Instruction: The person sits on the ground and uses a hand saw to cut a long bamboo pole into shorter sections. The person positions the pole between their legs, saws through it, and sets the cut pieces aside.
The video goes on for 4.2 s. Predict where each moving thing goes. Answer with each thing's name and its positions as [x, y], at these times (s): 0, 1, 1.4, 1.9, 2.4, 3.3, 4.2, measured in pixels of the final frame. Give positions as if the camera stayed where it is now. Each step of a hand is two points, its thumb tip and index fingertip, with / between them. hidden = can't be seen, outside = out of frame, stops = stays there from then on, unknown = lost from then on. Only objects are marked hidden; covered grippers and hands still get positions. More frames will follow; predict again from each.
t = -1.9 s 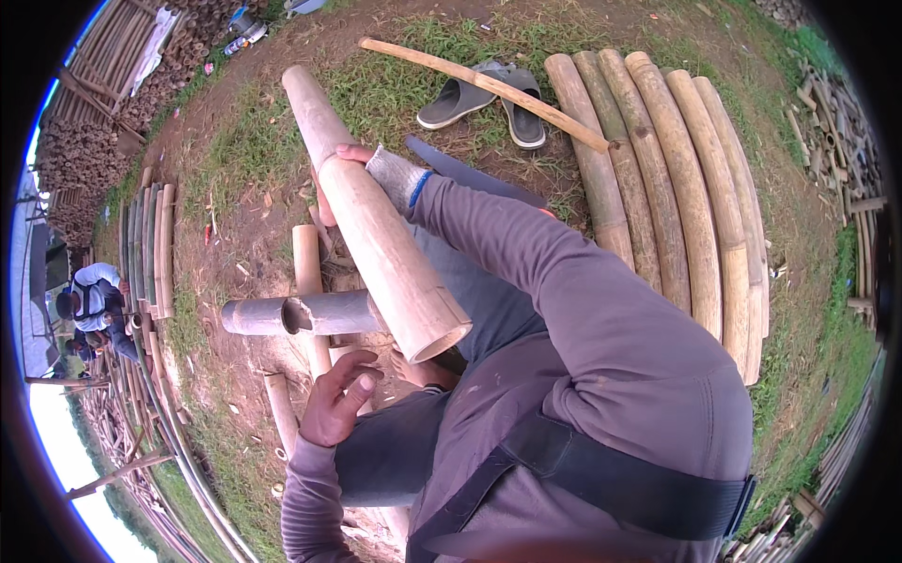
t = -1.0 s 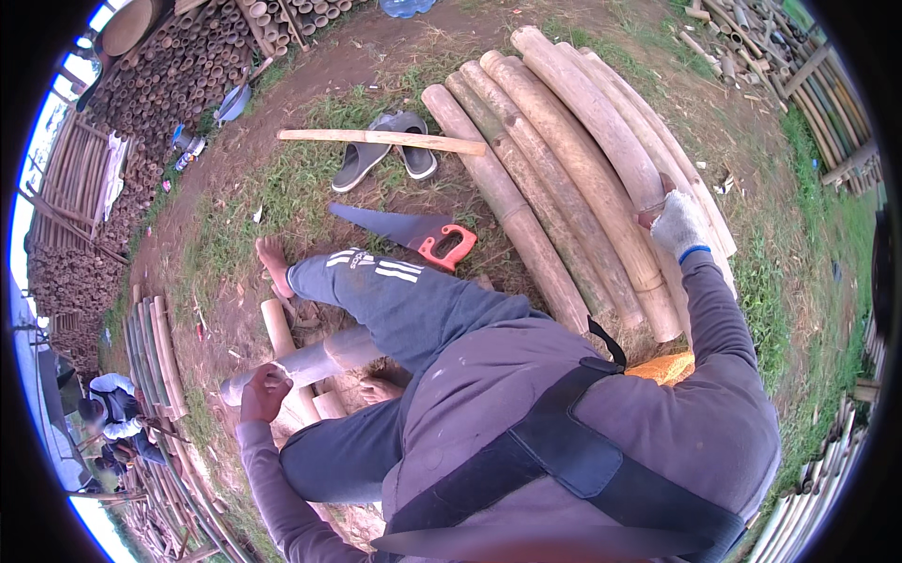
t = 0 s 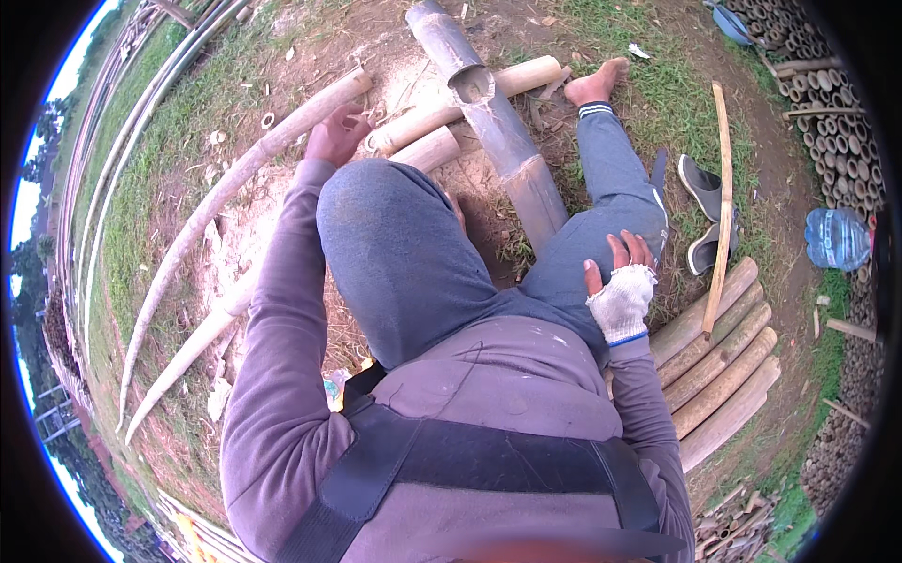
long bamboo pole: [233, 303] [244, 253] [391, 125] [361, 104] [291, 129] [256, 183] [332, 121]
notched gray bamboo log: [510, 148] [510, 148] [510, 148] [510, 148] [492, 141] [471, 151] [471, 151]
left hand: [369, 120]/[360, 107] [350, 199]/[345, 170] [480, 103]/[463, 76] [362, 143]/[347, 86] [358, 125]/[350, 89] [269, 182]/[262, 203] [364, 190]/[330, 171]
right hand: [591, 263]/[614, 236] [527, 229]/[533, 201] [413, 121]/[411, 116] [568, 69]/[577, 66] [483, 161]/[511, 123] [487, 56]/[487, 69] [590, 24]/[577, 33]

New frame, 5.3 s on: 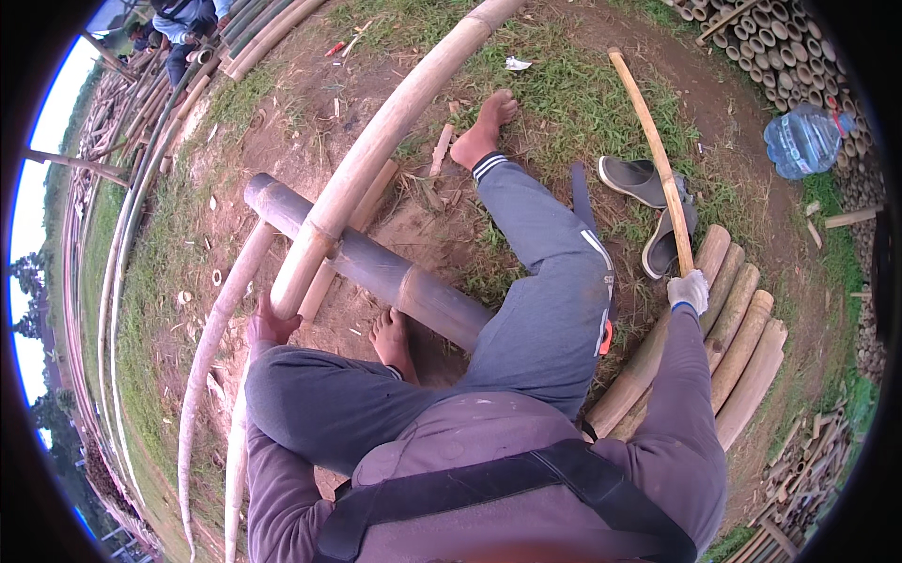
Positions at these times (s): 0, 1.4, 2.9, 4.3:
long bamboo pole: [286, 296] [262, 334] [213, 429] [213, 429]
thin bamboo measuring stick: [660, 158] [334, 172] [343, 131] [355, 126]
left hand: [297, 320]/[266, 289] [298, 327]/[265, 302] [327, 214]/[318, 203] [322, 217]/[310, 199]
right hand: [678, 280]/[690, 276] [391, 166]/[397, 172] [619, 216]/[624, 217] [459, 126]/[507, 90]

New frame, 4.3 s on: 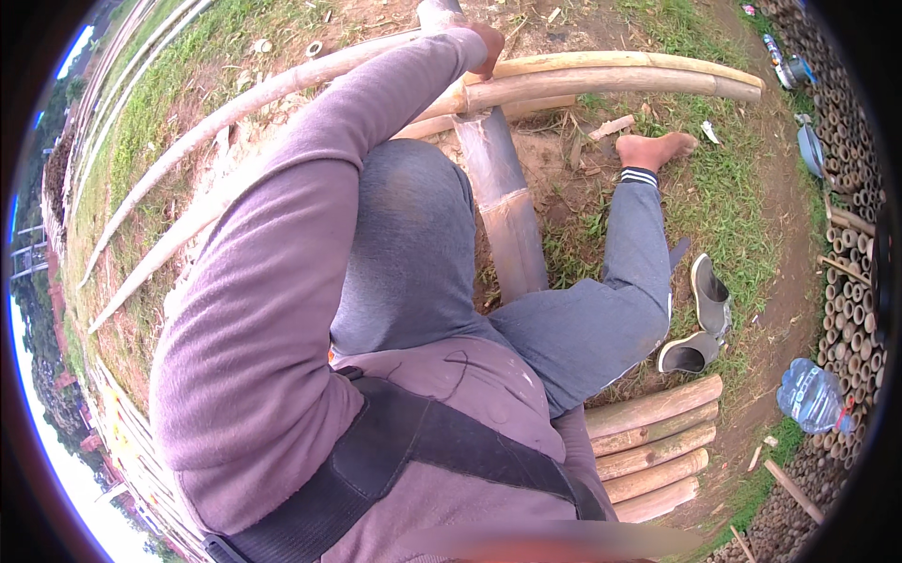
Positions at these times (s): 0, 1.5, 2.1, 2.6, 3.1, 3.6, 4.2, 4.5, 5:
thin bamboo measuring stick: [627, 59] [623, 58] [625, 58] [627, 60] [629, 61] [625, 59] [596, 57] [607, 59] [607, 60]
left hand: [483, 81]/[482, 58] [512, 70]/[515, 58] [512, 69]/[516, 57] [505, 66]/[508, 58] [479, 78]/[477, 64] [484, 79]/[482, 58] [472, 81]/[468, 62] stops
right hand: [635, 127]/[691, 143] [666, 122]/[673, 130] [678, 125]/[669, 122] [642, 120]/[685, 136] [635, 132]/[690, 143] [635, 133]/[690, 141] [635, 130]/[688, 139] [643, 121]/[690, 145] [636, 129]/[692, 141]

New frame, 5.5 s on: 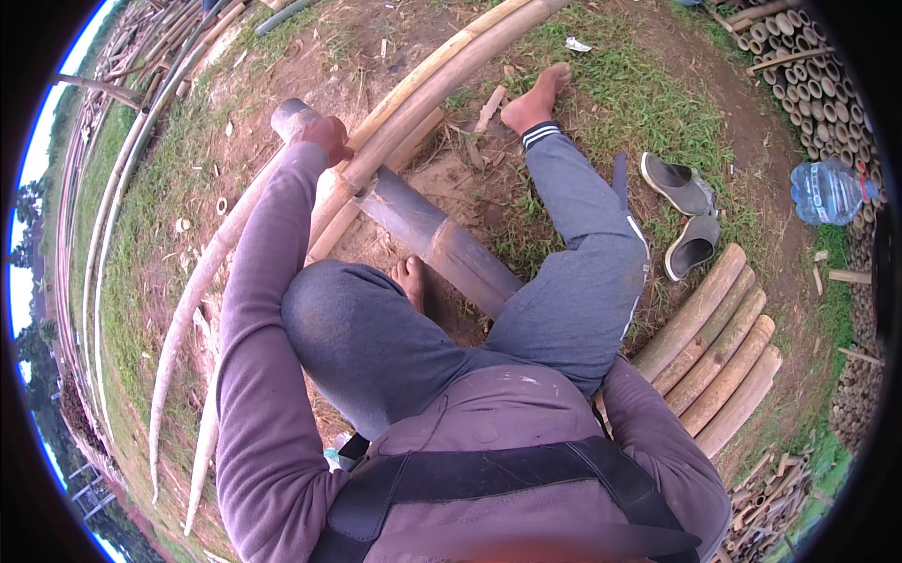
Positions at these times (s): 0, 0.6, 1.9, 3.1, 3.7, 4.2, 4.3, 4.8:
hand saw with orange handle: [620, 177] [620, 177] [620, 177] [620, 177] [672, 231] [504, 259] [471, 262] [400, 235]
left hand: [351, 156]/[342, 142] [353, 158]/[341, 143] [369, 128]/[368, 116] [360, 145]/[351, 131] [357, 150]/[347, 135] stops
right hand: [514, 89]/[568, 70] [513, 99]/[560, 71] [524, 70]/[549, 74] [560, 71]/[555, 63] [694, 290]/[698, 278] [594, 323]/[604, 292] [544, 316]/[555, 289] [465, 285]/[475, 265]

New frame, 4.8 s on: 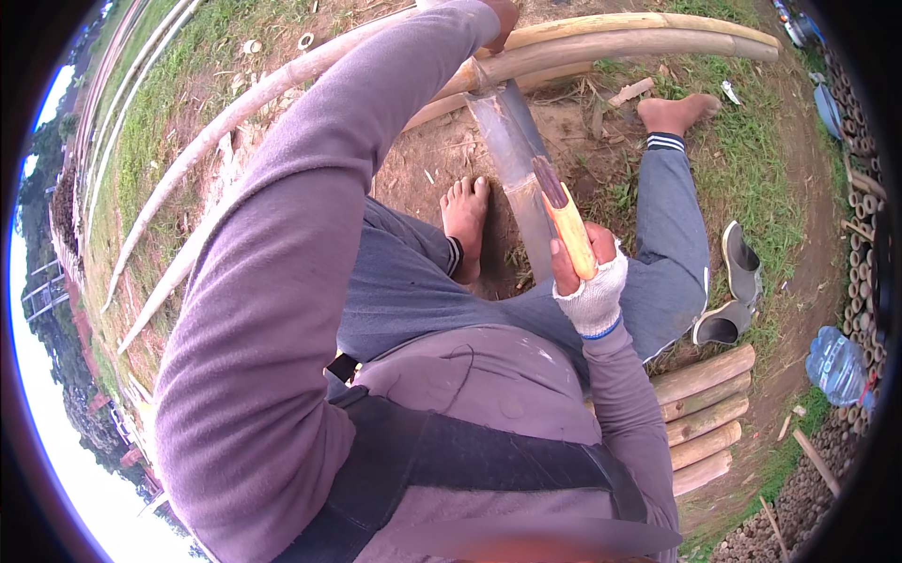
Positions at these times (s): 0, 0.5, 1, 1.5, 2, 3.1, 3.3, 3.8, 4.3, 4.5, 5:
long bamboo pole: [223, 208] [223, 208] [223, 208] [223, 208] [223, 208] [223, 208] [223, 208] [223, 208] [292, 144] [290, 151] [275, 165]
thin bamboo measuring stick: [641, 21] [637, 22] [639, 28] [642, 23] [645, 24] [599, 27] [634, 49] [741, 306] [742, 294] stops
hand saw with orange handle: [536, 158] [530, 163] [522, 147] [518, 134] [513, 117] [510, 120] [503, 127] [499, 115] [498, 93] [499, 91] [489, 102]
left hand: [497, 47]/[492, 27] [497, 52]/[490, 30] [489, 53]/[482, 31] [493, 49]/[486, 27] [494, 47]/[486, 24] [524, 46]/[516, 22] [618, 92]/[590, 73] [681, 376]/[668, 330] [387, 128]/[382, 77] [388, 128]/[386, 79] [365, 133]/[363, 94]
right hand: [554, 243]/[574, 229] [542, 249]/[564, 236] [531, 227]/[552, 219] [527, 208]/[547, 203] [527, 191]/[541, 185] [516, 188]/[536, 182] [506, 191]/[531, 177] [525, 180]/[540, 173] [521, 175]/[545, 154] [522, 179]/[546, 149] [516, 178]/[530, 151]

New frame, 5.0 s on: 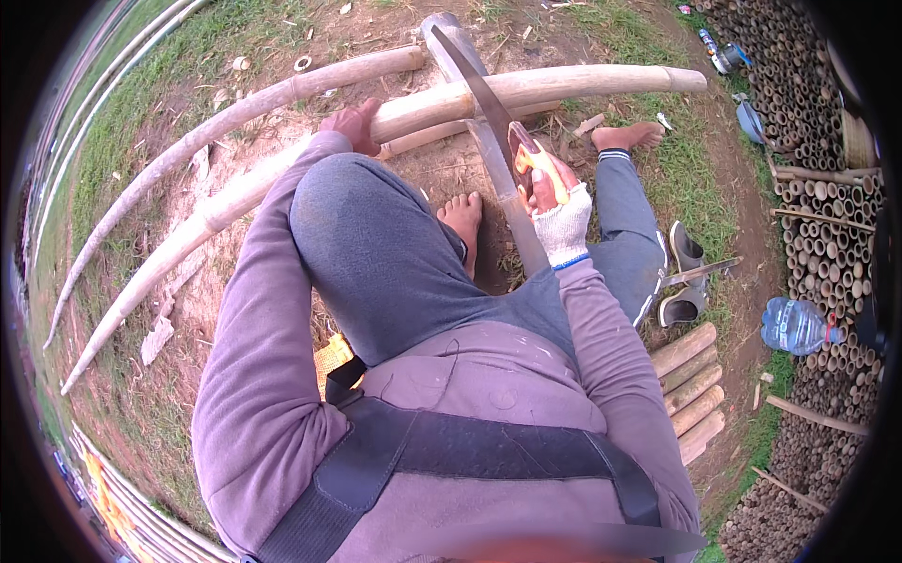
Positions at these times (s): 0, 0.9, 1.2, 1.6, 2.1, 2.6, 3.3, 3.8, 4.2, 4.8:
long bamboo pole: [303, 152] [294, 160] [294, 155] [291, 154] [294, 153] [290, 155] [291, 151] [291, 157] stops
hand saw with orange handle: [502, 121] [472, 115] [474, 120] [479, 130] [491, 158] [496, 174] [461, 100] [471, 120] [500, 180] [492, 172]
left hand: [374, 146]/[376, 110] [364, 156]/[357, 120] [363, 157]/[358, 121] [362, 158]/[357, 119] [366, 156]/[361, 119] [361, 159]/[354, 123] [365, 154]/[359, 119] [362, 157]/[355, 123] [358, 159]/[353, 120] [366, 155]/[362, 117]
right hand: [533, 175]/[538, 158] [499, 171]/[510, 151] [503, 182]/[516, 159] [497, 188]/[512, 163] [509, 217]/[525, 189] [512, 229]/[529, 198] [485, 153]/[499, 131] [495, 176]/[507, 152] [526, 246]/[538, 216] [526, 234]/[538, 206]

